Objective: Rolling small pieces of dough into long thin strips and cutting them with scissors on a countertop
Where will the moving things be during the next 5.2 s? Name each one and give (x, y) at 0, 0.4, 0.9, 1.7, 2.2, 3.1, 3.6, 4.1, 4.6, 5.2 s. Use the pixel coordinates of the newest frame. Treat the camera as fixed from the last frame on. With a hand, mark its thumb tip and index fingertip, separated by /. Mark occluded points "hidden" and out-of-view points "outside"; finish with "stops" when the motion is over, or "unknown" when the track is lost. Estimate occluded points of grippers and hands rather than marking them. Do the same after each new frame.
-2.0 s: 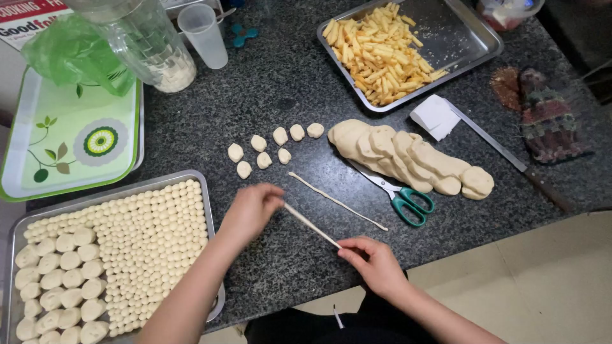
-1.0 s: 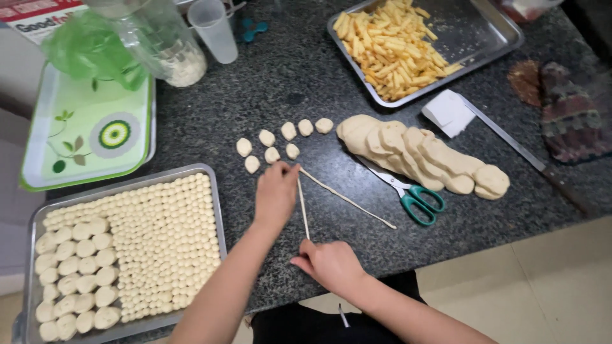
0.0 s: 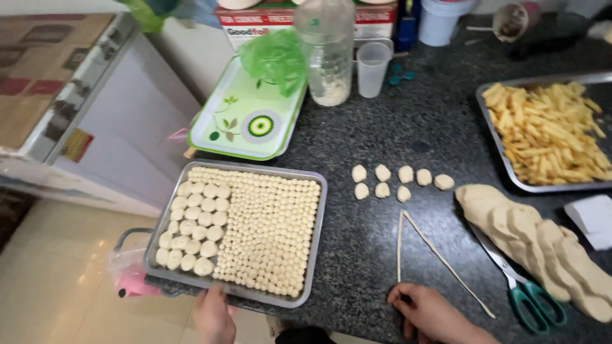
metal tray of dough pieces: (239, 230) (228, 245) (235, 222) (230, 226) stops
thin dough strip: (399, 248) outside stops
thin dough strip: (447, 265) (447, 265) (464, 321) outside outside stops
piece of pale dough: (361, 191) (361, 191) (361, 191) (361, 191) (383, 338) hidden hidden hidden outside hidden
left hand: (220, 285)/(221, 279) (217, 291)/(215, 278) (233, 275)/(227, 273) (346, 313)/(342, 300) outside/(387, 335) outside outside outside outside outside/(343, 337)
right hand: (396, 303)/(389, 307) (382, 306)/(382, 324) outside outside outside outside outside outside outside/(395, 333) outside/(380, 336)

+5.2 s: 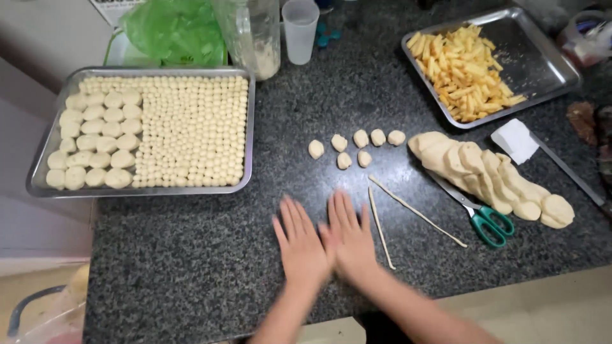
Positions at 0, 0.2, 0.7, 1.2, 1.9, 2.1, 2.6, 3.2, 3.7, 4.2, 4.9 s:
piece of pale dough: hidden hidden hidden (323, 233) (328, 265) (330, 294) (349, 291) (333, 275) (312, 269) (314, 272) (317, 277)
left hand: (323, 230)/(296, 203) (322, 205)/(303, 176) (322, 194)/(293, 170) (313, 212)/(284, 185) (305, 271)/(297, 238) (295, 326)/(294, 294) (306, 322)/(301, 304) (285, 295)/(285, 292) (259, 287)/(262, 265) (314, 290)/(310, 262) (293, 261)/(281, 231)
right hand: (321, 228)/(331, 199) (314, 204)/(314, 174) (319, 190)/(324, 160) (327, 205)/(334, 174) (344, 269)/(348, 230) (367, 322)/(363, 285) (380, 296)/(385, 270) (381, 275)/(381, 273) (368, 262)/(359, 248) (319, 287)/(315, 256) (325, 253)/(326, 218)

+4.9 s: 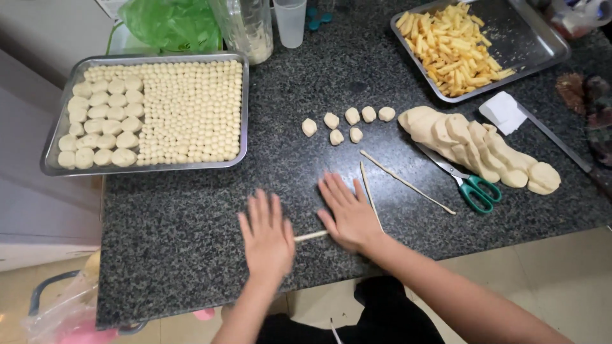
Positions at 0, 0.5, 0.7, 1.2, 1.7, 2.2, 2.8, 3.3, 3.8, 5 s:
thin dough strip: (370, 195) (370, 195) (370, 195) (370, 195) (370, 195) (370, 195) (370, 195) (370, 195) (373, 194) (388, 194)
piece of pale dough: (311, 236) (306, 245) (318, 242) (327, 239) (336, 213) (367, 183) (375, 177) (377, 179) (396, 189) (396, 189)
left hand: (288, 221)/(276, 194) (278, 257)/(256, 226) (274, 278)/(254, 244) (285, 254)/(284, 253) (303, 180)/(309, 170) (359, 144)/(362, 143) (361, 146)/(361, 145) (355, 143)/(357, 134) (364, 158)/(361, 158) (360, 159)/(365, 146)
right hand: (318, 214)/(318, 182) (334, 236)/(338, 198) (350, 235)/(351, 208) (362, 236)/(366, 233) (348, 265)/(340, 260) (334, 242)/(330, 238) (336, 238)/(332, 235) (324, 244)/(328, 246) (388, 227)/(389, 226) (402, 242)/(405, 240)

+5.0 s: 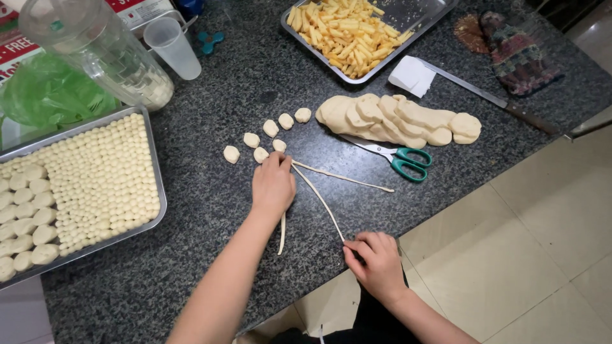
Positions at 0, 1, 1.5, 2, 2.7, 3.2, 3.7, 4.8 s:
thin dough strip: (343, 177) (343, 177) (343, 177) (343, 177) (343, 177) (351, 180) (361, 151) (359, 169)
left hand: (289, 174)/(290, 160) (293, 169)/(285, 155) (291, 174)/(282, 155) (315, 229)/(319, 215) (338, 267)/(350, 256) (339, 268)/(352, 257) (339, 267)/(355, 251) (338, 266)/(354, 247)
right hand: (345, 247)/(346, 244) (360, 259)/(358, 247) (338, 238)/(337, 234) (342, 254)/(342, 246) (397, 209)/(400, 198) (416, 160)/(417, 161) (429, 126)/(425, 134) (425, 183)/(421, 180)

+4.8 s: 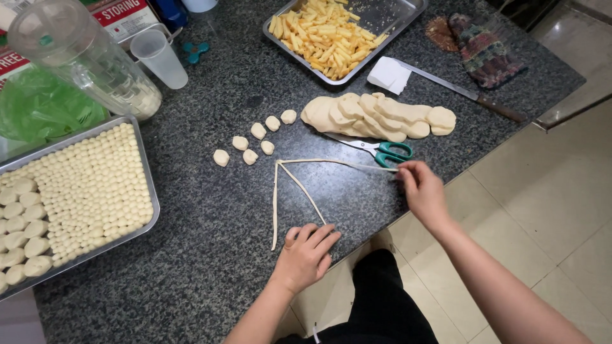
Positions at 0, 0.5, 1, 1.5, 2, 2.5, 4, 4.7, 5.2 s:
thin dough strip: (307, 194) (308, 196) (309, 200) (309, 200) (309, 200) (309, 200) (313, 210) (310, 205) (296, 155)
thin dough strip: (341, 162) (338, 162) (335, 162) (324, 162) (290, 176) (249, 193) (249, 221) stops
piece of pale dough: (274, 205) (274, 205) (270, 208) (264, 207) (237, 196) (240, 191) (284, 187) (303, 199) (307, 199)
left hand: (325, 254)/(339, 235) (323, 251)/(335, 232) (279, 241)/(273, 240) (252, 233)/(253, 231) (213, 206)/(212, 202) (212, 197)/(212, 192) (296, 199)/(294, 186) (318, 236)/(312, 221) (325, 232)/(329, 230)
right hand: (402, 170)/(398, 168) (395, 174)/(394, 171) (394, 176)/(391, 174) (371, 145)/(372, 138) (248, 175)/(245, 166) (209, 228)/(202, 228) (326, 240)/(333, 238) (335, 228)/(341, 232) (304, 134)/(312, 127)

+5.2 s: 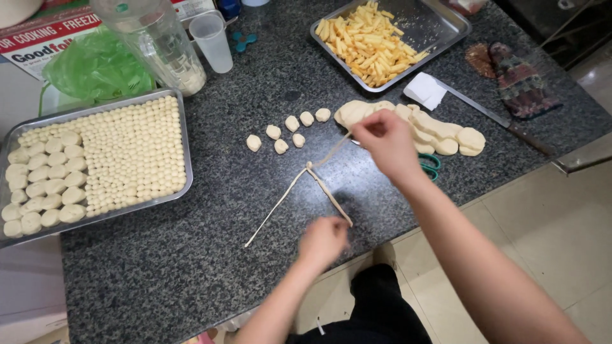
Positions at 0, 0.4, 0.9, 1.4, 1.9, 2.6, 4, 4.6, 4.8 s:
thin dough strip: (334, 149) (333, 149) (325, 157) (296, 193) stops
thin dough strip: (276, 205) (276, 205) (276, 205) (276, 205) (276, 205) (288, 187) (325, 168) (343, 176) (345, 178)
piece of pale dough: (332, 197) (332, 197) (332, 197) (332, 197) (332, 197) (343, 163) (345, 168) (346, 170) (340, 162)
left hand: (346, 228)/(350, 228) (309, 167)/(308, 161) (308, 156)/(307, 152) (308, 159)/(310, 154) (308, 169)/(307, 147) (279, 186)/(277, 176) (356, 170)/(355, 172) (385, 194)/(377, 197) (394, 206)/(378, 194)
right hand: (351, 128)/(358, 123) (349, 129)/(353, 123) (334, 157)/(334, 150) (280, 236)/(273, 235) (268, 238)/(291, 246) (373, 164)/(375, 163) (375, 183)/(367, 179) (376, 168)/(378, 166) (369, 147)/(371, 142)

